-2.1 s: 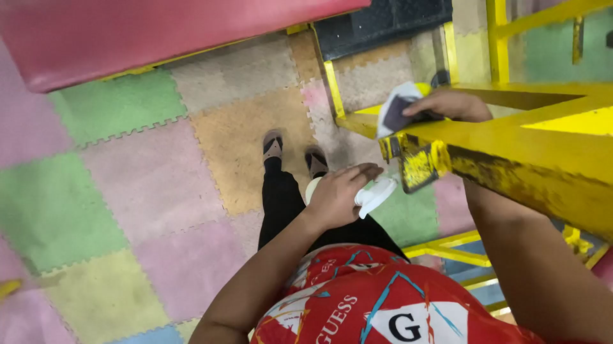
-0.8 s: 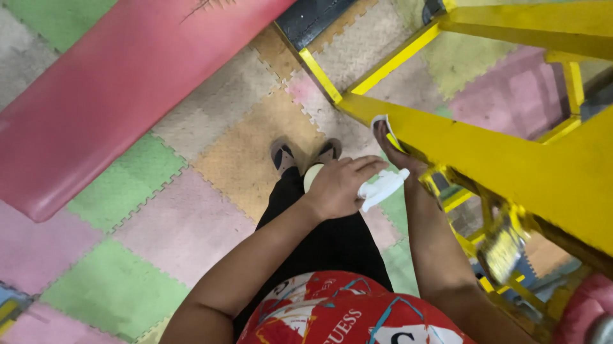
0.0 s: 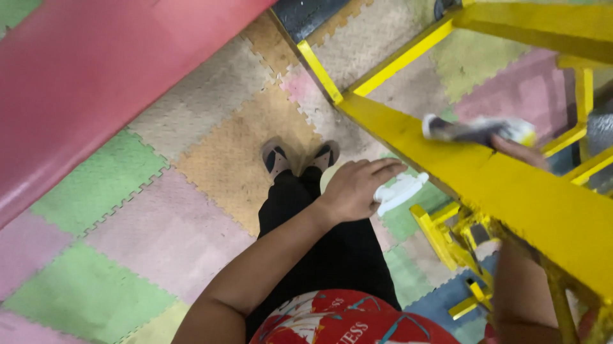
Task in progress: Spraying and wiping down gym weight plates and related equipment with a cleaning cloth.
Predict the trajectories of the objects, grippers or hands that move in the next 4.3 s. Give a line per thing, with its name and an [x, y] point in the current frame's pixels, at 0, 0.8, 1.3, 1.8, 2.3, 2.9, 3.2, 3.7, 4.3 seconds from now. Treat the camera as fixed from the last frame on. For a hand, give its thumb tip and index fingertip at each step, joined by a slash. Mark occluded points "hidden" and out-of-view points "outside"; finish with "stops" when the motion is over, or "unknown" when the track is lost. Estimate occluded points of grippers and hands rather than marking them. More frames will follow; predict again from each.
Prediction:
white spray bottle: [381, 191] [381, 183] [407, 200] [412, 218] [411, 266] outside outside outside outside
purple, white and yellow cleaning cloth: [476, 131] [398, 101] [508, 117] [483, 101] [469, 201] [499, 315] [473, 334] outside outside
left hand: [377, 203]/[405, 167] [375, 198]/[401, 161] [398, 212]/[425, 171] [404, 230]/[430, 188] [414, 271]/[443, 243] outside outside outside outside
right hand: outside [404, 115]/[393, 107] [437, 119]/[424, 115] [459, 129]/[443, 124] [533, 187]/[510, 168] outside/[511, 303] outside/[476, 330] outside outside

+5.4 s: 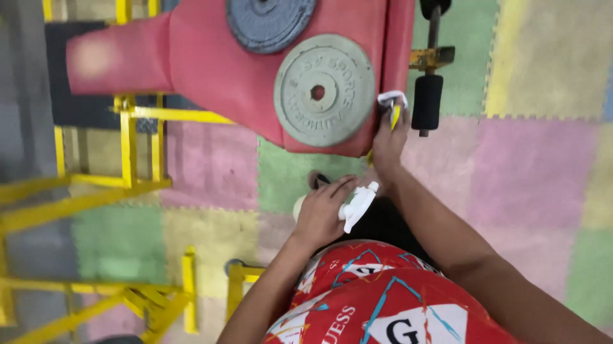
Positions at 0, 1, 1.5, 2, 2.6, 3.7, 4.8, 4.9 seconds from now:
white spray bottle: [347, 206] [308, 145] [280, 97] [267, 86] [224, 77] [248, 68] [254, 76] [255, 80]
purple, white and yellow cleaning cloth: [393, 104] [405, 80] [387, 99] [386, 113] [301, 163] [297, 102] [345, 53] [349, 55]
left hand: [347, 215]/[357, 181] [318, 141]/[334, 111] [293, 96]/[319, 67] [281, 90]/[310, 69] [238, 83]/[256, 55] [241, 89]/[267, 40] [242, 101]/[248, 45] [239, 103]/[238, 57]
right hand: [389, 114]/[404, 107] [402, 74]/[402, 81] [369, 118]/[380, 92] [364, 126]/[381, 106] [293, 157]/[313, 164] [267, 105]/[280, 71] [309, 60]/[329, 20] [311, 65]/[334, 22]

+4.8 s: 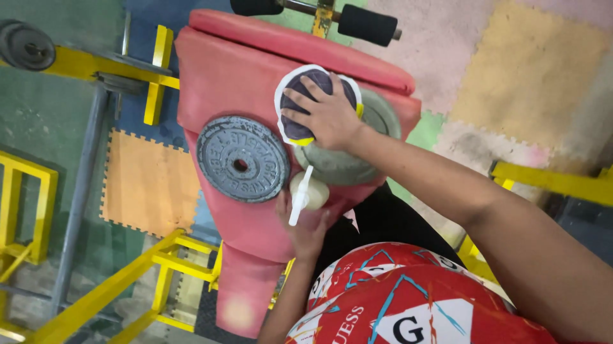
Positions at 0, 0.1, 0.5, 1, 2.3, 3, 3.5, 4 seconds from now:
purple, white and yellow cleaning cloth: [314, 103] [318, 100] [323, 101] [313, 100] [442, 18] [487, 24] outside outside
pale gray-green weight plate: [352, 139] [352, 139] [345, 138] [348, 136] [382, 96] [430, 97] [418, 75] [399, 71]
left hand: [328, 211]/[284, 193] [328, 214]/[288, 203] [363, 207]/[352, 191] [358, 177]/[352, 173] [366, 145]/[345, 149] [385, 140]/[390, 125] [377, 134]/[376, 122] [377, 139]/[363, 132]
right hand: [311, 140]/[282, 113] [316, 139]/[285, 109] [325, 124]/[299, 95] [324, 119]/[306, 85] [428, 54]/[413, 25] [460, 56]/[459, 26] [433, 37]/[432, 1] [411, 29]/[397, 2]

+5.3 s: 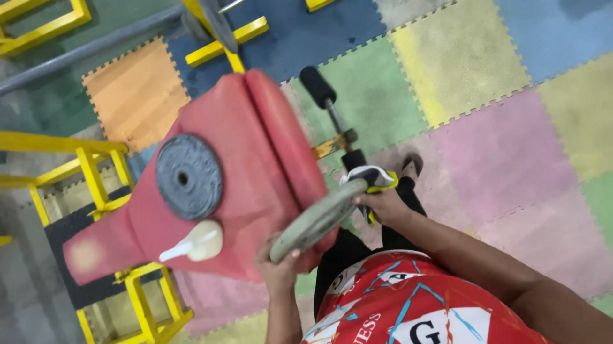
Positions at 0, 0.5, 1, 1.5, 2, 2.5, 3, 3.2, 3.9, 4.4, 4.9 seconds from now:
purple, white and yellow cleaning cloth: [370, 179] [588, 57] outside outside outside outside outside outside outside outside outside
pale gray-green weight plate: [319, 219] [563, 57] outside outside outside outside outside outside outside outside outside
left hand: [299, 250]/[286, 237] [467, 132]/[437, 121] [589, 25]/[564, 13] outside outside outside outside outside outside outside outside
right hand: [354, 200]/[353, 178] [550, 85]/[555, 52] outside outside outside outside outside outside outside outside outside

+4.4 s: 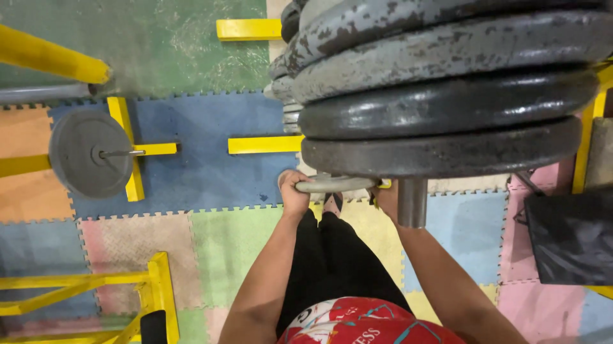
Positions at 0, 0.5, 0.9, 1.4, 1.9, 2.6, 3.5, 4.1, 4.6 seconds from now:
purple, white and yellow cleaning cloth: [379, 187] [364, 196] [362, 195] [360, 195] hidden hidden [354, 141] [297, 229] outside
pale gray-green weight plate: [335, 183] [347, 184] [351, 183] [332, 185] hidden hidden hidden [334, 103] [334, 103]
left hand: [306, 183]/[310, 183] [321, 185]/[325, 179] [322, 185]/[330, 175] [312, 177]/[317, 165] [295, 162]/[311, 152] [312, 115]/[331, 110] [334, 148]/[324, 125] [280, 256]/[261, 231] outside
right hand: [368, 182]/[377, 171] [375, 170]/[371, 164] [374, 173]/[367, 166] [375, 157]/[371, 150] [385, 139]/[370, 130] [400, 138]/[395, 129] [354, 150]/[355, 130] [320, 234]/[291, 218] outside

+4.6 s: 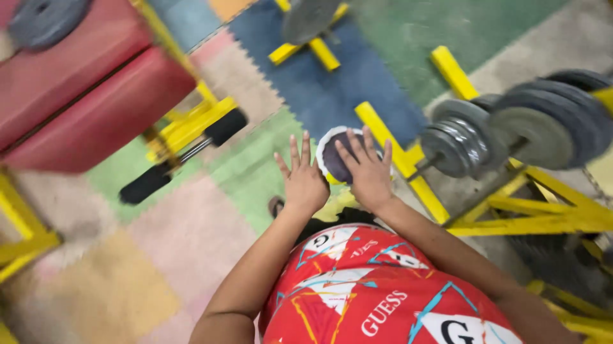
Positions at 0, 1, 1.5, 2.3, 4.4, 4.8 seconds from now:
purple, white and yellow cleaning cloth: [343, 155] [155, 123] outside [24, 1] [47, 45] [32, 55]
blue-gray weight plate: [46, 13] [46, 13] [46, 13] [100, 32] [100, 48] [72, 43]
left hand: [319, 177]/[314, 153] [164, 172]/[134, 142] [91, 42]/[57, 19] [88, 42]/[92, 20] [114, 60]/[98, 40] [74, 59]/[48, 50]
right hand: [351, 173]/[336, 144] [178, 136]/[142, 115] [86, 14]/outside [48, 7]/outside [74, 64]/[30, 42] [63, 64]/[14, 53]

